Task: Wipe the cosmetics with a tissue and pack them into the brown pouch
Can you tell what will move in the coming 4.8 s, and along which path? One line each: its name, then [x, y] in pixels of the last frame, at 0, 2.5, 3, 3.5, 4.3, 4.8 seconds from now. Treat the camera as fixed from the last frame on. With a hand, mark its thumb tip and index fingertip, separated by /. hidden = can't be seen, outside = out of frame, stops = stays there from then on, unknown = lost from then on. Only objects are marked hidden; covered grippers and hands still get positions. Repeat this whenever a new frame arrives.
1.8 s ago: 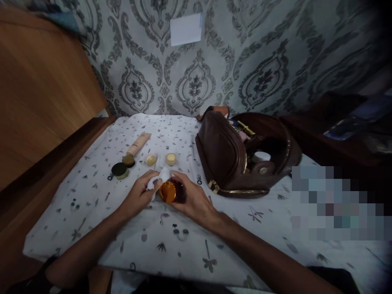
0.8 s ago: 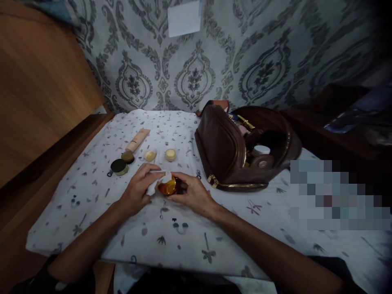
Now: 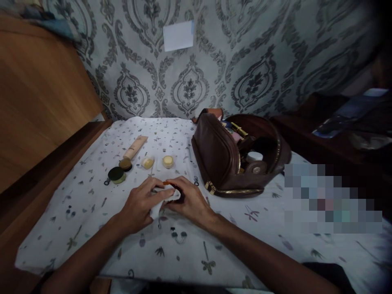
white tissue: [163, 200] hidden hidden [152, 189] [135, 148] [156, 168]
amber jar with orange-gold lid: [172, 193] [240, 148] stops
right hand: [166, 203]/[164, 182] [248, 144]/[245, 148] [257, 168]/[257, 175] [257, 170]/[261, 172] [236, 202]/[224, 200] [186, 196]/[179, 195]

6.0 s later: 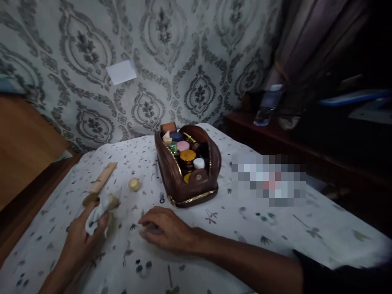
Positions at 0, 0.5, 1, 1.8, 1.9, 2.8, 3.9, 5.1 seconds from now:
white tissue: [98, 214] [135, 228] [135, 220] [135, 209] [134, 210] [138, 215] [138, 213] [133, 223]
green jar with dark lid: hidden [148, 227] [150, 221] [150, 212] [149, 212] [151, 211] [151, 216] [147, 207]
left hand: [107, 212]/[104, 208] [141, 214]/[142, 208] unknown
right hand: [141, 238]/[138, 226] [138, 253]/[143, 221] [145, 232]/[139, 208] [141, 228]/[149, 206] [141, 227]/[148, 207] [145, 209]/[145, 201] [148, 204]/[149, 206] [148, 218]/[145, 199]

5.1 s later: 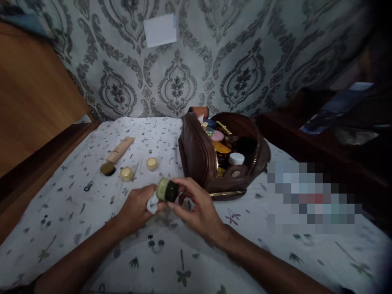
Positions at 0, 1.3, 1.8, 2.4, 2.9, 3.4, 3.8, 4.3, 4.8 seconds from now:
white tissue: [152, 203] [158, 202] [164, 206] [159, 201] [154, 198] [100, 151] [132, 170] [128, 172] [113, 163]
green jar with dark lid: [167, 190] [222, 150] hidden hidden hidden hidden hidden hidden hidden
black jar with bronze lid: [108, 169] [108, 169] [108, 169] [108, 169] [108, 169] [108, 169] [108, 169] [108, 169] [121, 173]
small cream jar with gold lid: [127, 174] [127, 174] [127, 174] [127, 174] [127, 174] [127, 174] [128, 173] [129, 172] [137, 165]
left hand: [166, 200]/[161, 201] [163, 202]/[160, 194] [169, 209]/[166, 199] unknown
right hand: [170, 201]/[169, 183] [225, 161]/[214, 148] [212, 160]/[209, 160] [223, 150]/[219, 156] [258, 173]/[245, 182] [183, 213]/[180, 224] [148, 209]/[150, 216] [148, 211]/[150, 216] [148, 212]/[151, 217]

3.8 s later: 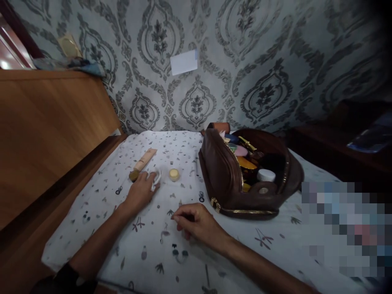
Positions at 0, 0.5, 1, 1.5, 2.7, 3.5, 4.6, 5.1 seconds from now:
white tissue: [156, 180] [152, 181] [140, 171] [153, 190] [170, 214] [170, 217] [173, 227] [188, 220]
black jar with bronze lid: [134, 176] [134, 176] [145, 181] [158, 186] [183, 208] [187, 209] [184, 221] [231, 216]
small cream jar with gold lid: [153, 182] [154, 181] [160, 175] stops
left hand: [157, 184]/[157, 176] [151, 179]/[148, 179] [141, 175]/[136, 168] [153, 178]/[154, 175] [180, 207]/[175, 216] [180, 209]/[180, 208] [182, 215]/[177, 226] [196, 214]/[200, 207]
right hand: [173, 217]/[175, 226] [174, 220]/[174, 226] [174, 221]/[175, 227] [177, 212]/[174, 202] [178, 222]/[186, 206] [178, 218]/[189, 206] [174, 234]/[178, 215] [234, 239]/[229, 205]

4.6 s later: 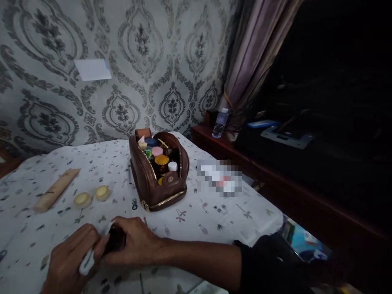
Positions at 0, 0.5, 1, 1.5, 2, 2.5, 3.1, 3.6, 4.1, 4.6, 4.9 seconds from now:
white tissue: [89, 259] [108, 239] [147, 209] [151, 210] [149, 213] [150, 215] [140, 227] [137, 231] [130, 231] [106, 224] [51, 186]
black jar with bronze lid: [115, 239] [144, 210] [177, 153] [160, 160] hidden hidden hidden hidden hidden hidden hidden
left hand: [101, 236]/[96, 254] [118, 226]/[123, 216] [144, 197]/[161, 178] [141, 204]/[162, 178] [134, 221]/[162, 179] [135, 217]/[162, 179] [135, 215]/[151, 203] [134, 218]/[147, 212] [126, 219]/[139, 212] [111, 209]/[118, 204] [62, 175]/[69, 176]
right hand: [99, 264]/[105, 238] [135, 234]/[134, 204] [175, 162]/[172, 143] [163, 167]/[156, 160] [156, 170]/[152, 166] [157, 167]/[158, 168] [167, 174]/[173, 185] [171, 184]/[171, 192] [179, 181]/[179, 191] [174, 185]/[173, 186] [173, 176]/[165, 173]

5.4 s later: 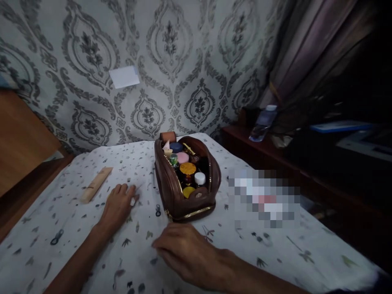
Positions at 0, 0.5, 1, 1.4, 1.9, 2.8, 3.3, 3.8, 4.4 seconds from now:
white tissue: [133, 201] [134, 237] [131, 245] [127, 237] [128, 233] [124, 254] [135, 245] [126, 237] [126, 230]
small cream jar with gold lid: [134, 212] [140, 235] [144, 232] [148, 226] [148, 231] [147, 232] [147, 233] [147, 231] [149, 228]
left hand: [134, 195]/[135, 190] [139, 226]/[146, 225] [139, 228]/[135, 235] [139, 225]/[134, 240] [133, 244]/[136, 223] [137, 242]/[137, 249] [147, 248]/[142, 219] [132, 226]/[136, 228] [131, 217]/[133, 227]
right hand: [160, 250]/[152, 253] [139, 236]/[139, 236] [136, 247]/[146, 232] [138, 247]/[145, 224] [139, 249]/[141, 228] [130, 264]/[139, 246] [142, 232]/[139, 226] [142, 234]/[139, 230] [142, 243]/[139, 223]

